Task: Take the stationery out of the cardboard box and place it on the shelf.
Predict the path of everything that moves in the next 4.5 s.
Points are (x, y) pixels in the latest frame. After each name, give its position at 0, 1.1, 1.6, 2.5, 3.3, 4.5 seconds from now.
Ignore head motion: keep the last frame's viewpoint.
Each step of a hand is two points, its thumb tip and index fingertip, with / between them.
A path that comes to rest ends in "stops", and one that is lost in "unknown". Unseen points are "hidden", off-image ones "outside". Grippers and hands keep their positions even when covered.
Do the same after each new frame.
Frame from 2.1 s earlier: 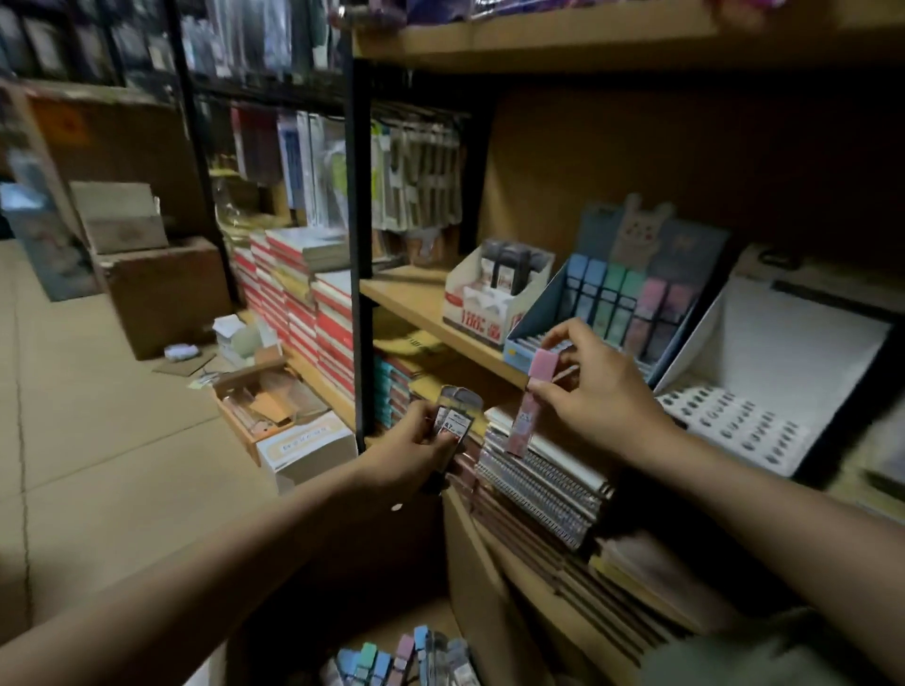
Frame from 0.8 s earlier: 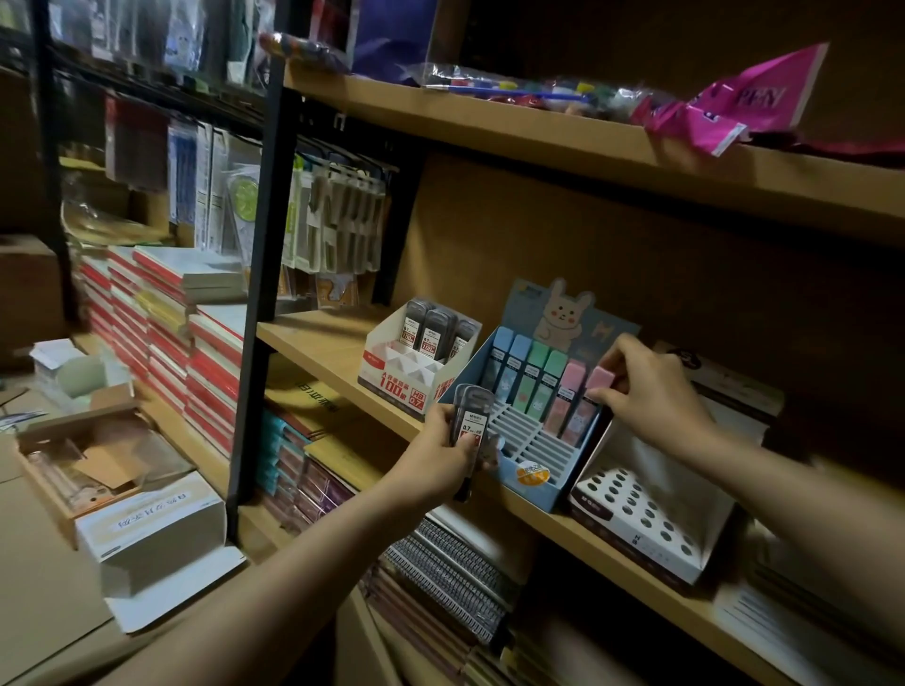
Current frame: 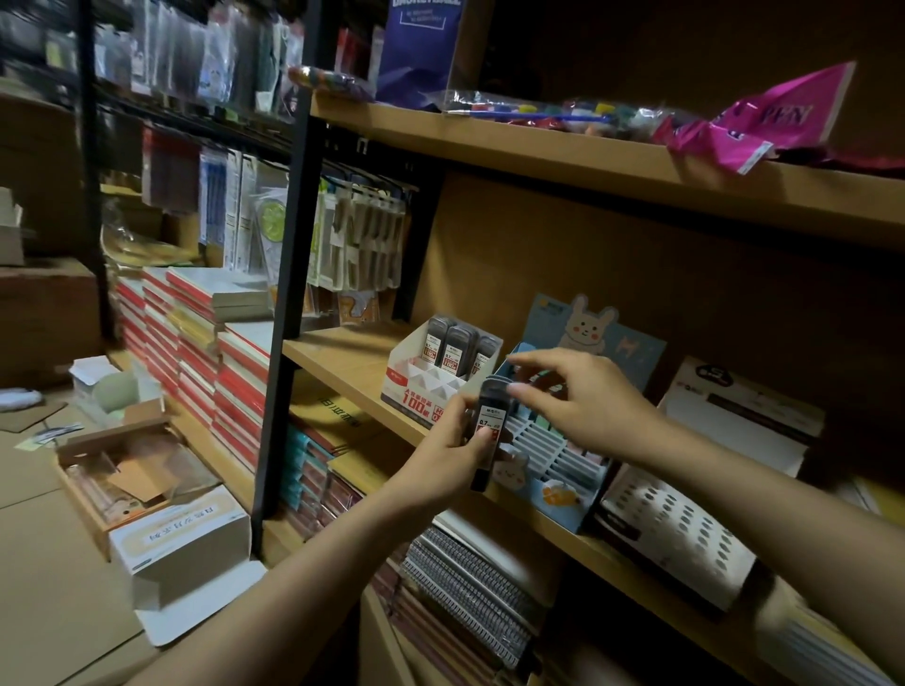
black pencil lead case with white label: (489, 429) (483, 346) (476, 367) stops
green pencil lead case: hidden hidden hidden outside outside (465, 539)
black pencil lead case with white label: hidden hidden hidden outside outside (392, 545)
left hand: (489, 425)/(500, 400) (461, 422)/(452, 370) (460, 427)/(452, 369) outside outside (386, 526)/(394, 501)
right hand: (505, 384)/(501, 353) (475, 326)/(485, 308) (470, 342)/(481, 334) outside outside (450, 494)/(471, 464)

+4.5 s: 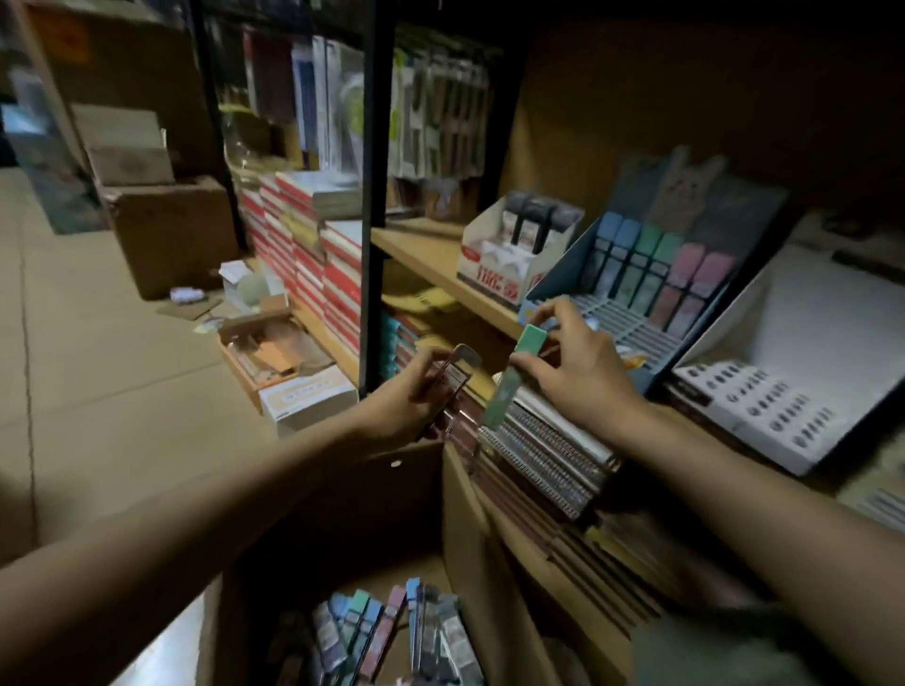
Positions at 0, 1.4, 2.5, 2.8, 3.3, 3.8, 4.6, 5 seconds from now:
green pencil lead case: (513, 376) (627, 257) (637, 278) stops
black pencil lead case with white label: (450, 380) (528, 297) (559, 190) (555, 202) (549, 215) (520, 184) (544, 222) (548, 243)
left hand: (451, 379)/(460, 360) (532, 294)/(538, 284) (525, 268)/(509, 240) (539, 288)/(525, 244) (537, 292)/(526, 247) (510, 276)/(504, 236) (520, 289)/(521, 245) (521, 293)/(522, 246)
right hand: (510, 353)/(531, 326) (630, 243)/(654, 225) (580, 155)/(587, 141) (571, 171)/(576, 162) (556, 186)/(561, 172) (531, 149)/(536, 133) (547, 193)/(549, 183) (550, 216)/(554, 205)

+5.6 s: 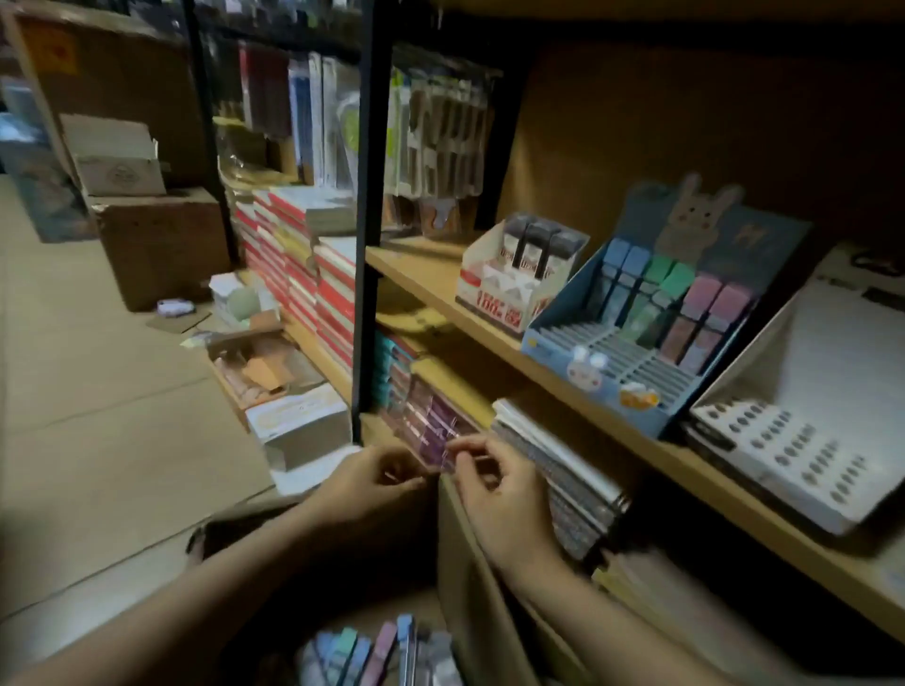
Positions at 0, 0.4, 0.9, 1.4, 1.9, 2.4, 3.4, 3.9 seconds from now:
green pencil lead case: hidden outside outside outside (398, 427) (421, 226) (431, 241) (533, 246)
black pencil lead case with white label: hidden outside outside outside (475, 433) (564, 188) (519, 245) (536, 247)
left hand: (424, 479)/(425, 480) outside outside outside (403, 431)/(412, 400) (427, 252)/(441, 200) (443, 266)/(450, 233) (527, 285)/(539, 266)
right hand: (462, 450)/(447, 448) (424, 658)/(414, 648) outside (409, 671)/(406, 652) (470, 407)/(473, 374) (573, 164)/(576, 136) (507, 215)/(514, 194) (538, 262)/(540, 238)

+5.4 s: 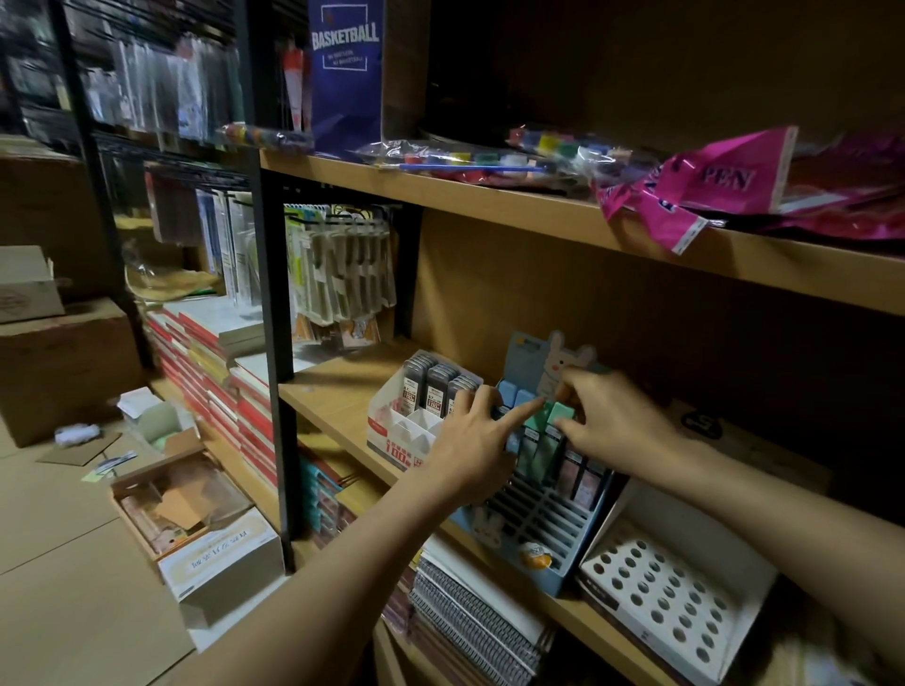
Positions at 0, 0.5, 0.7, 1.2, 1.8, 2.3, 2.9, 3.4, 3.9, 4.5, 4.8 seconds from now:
green pencil lead case: (550, 441) (555, 442) (556, 442) (555, 446) (549, 460) stops
blue pencil lead case: hidden hidden hidden hidden hidden hidden outside outside outside (367, 482) (336, 450)
black pencil lead case with white label: outside outside outside outside outside outside outside outside outside (476, 499) (447, 402)
left hand: (512, 445)/(541, 386) (515, 454)/(540, 387) (516, 458)/(540, 388) (517, 465)/(531, 395) (443, 600)/(447, 553) outside outside outside outside/(326, 680) (373, 475)/(383, 451) (348, 438)/(353, 412)
right hand: (549, 420)/(553, 404) (557, 418)/(560, 409) (558, 421)/(561, 414) (548, 434)/(544, 389) (470, 572)/(459, 539) outside outside outside outside (474, 472)/(475, 436) (452, 376)/(457, 346)

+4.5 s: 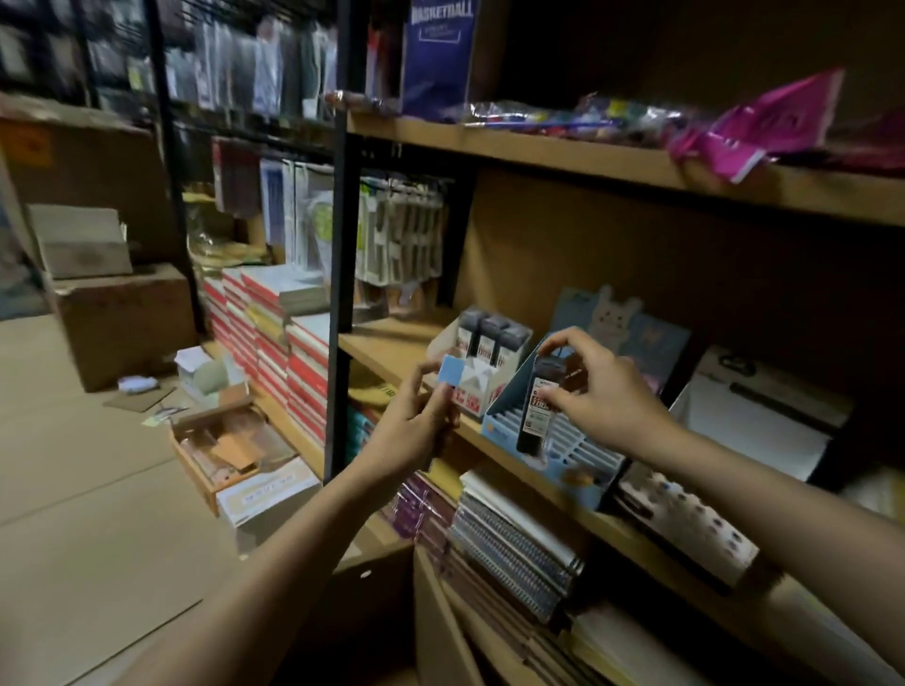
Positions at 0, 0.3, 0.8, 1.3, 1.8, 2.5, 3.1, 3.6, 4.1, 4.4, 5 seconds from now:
blue pencil lead case: (447, 386) (415, 371) (402, 366) (416, 369) (497, 377) (551, 359) (542, 366) (537, 374) stops
black pencil lead case with white label: (539, 406) (510, 329) (453, 320) (457, 340) stops
left hand: (449, 383)/(459, 364) (422, 361)/(426, 341) (404, 367)/(407, 355) (415, 370)/(417, 356) (488, 390)/(488, 375) (512, 466)/(520, 416) (511, 468)/(520, 416) (471, 472)/(474, 468) outside outside outside
right hand: (534, 389)/(538, 357) (515, 312)/(522, 285) (458, 303)/(460, 287) (462, 323)/(462, 308) (487, 374)/(494, 345) (547, 344)/(560, 332) (537, 355)/(553, 335) (501, 447)/(501, 445) outside outside outside

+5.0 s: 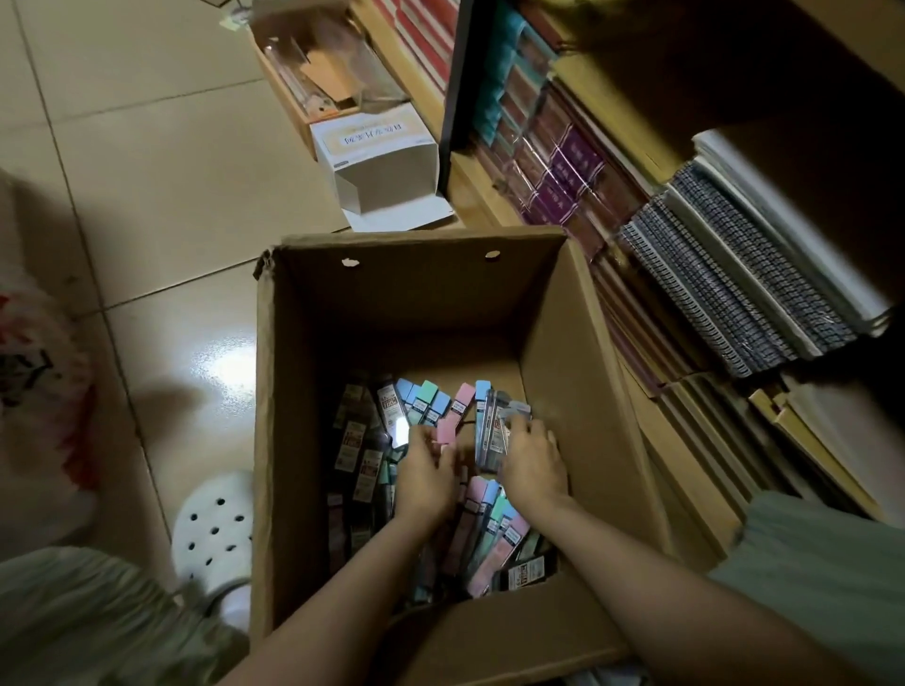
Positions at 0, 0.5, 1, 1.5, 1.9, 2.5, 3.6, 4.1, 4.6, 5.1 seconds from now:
pink pencil lead case: (444, 443) (447, 388) outside outside outside outside outside outside hidden hidden
black pencil lead case with white label: (515, 429) (505, 411) (895, 36) hidden outside outside outside outside outside hidden
left hand: (447, 441)/(440, 433) (454, 393)/(447, 348) (635, 47)/outside outside outside outside outside outside outside (435, 450)/(429, 435)
right hand: (511, 456)/(512, 412) (496, 409)/(504, 356) (863, 14)/outside unknown

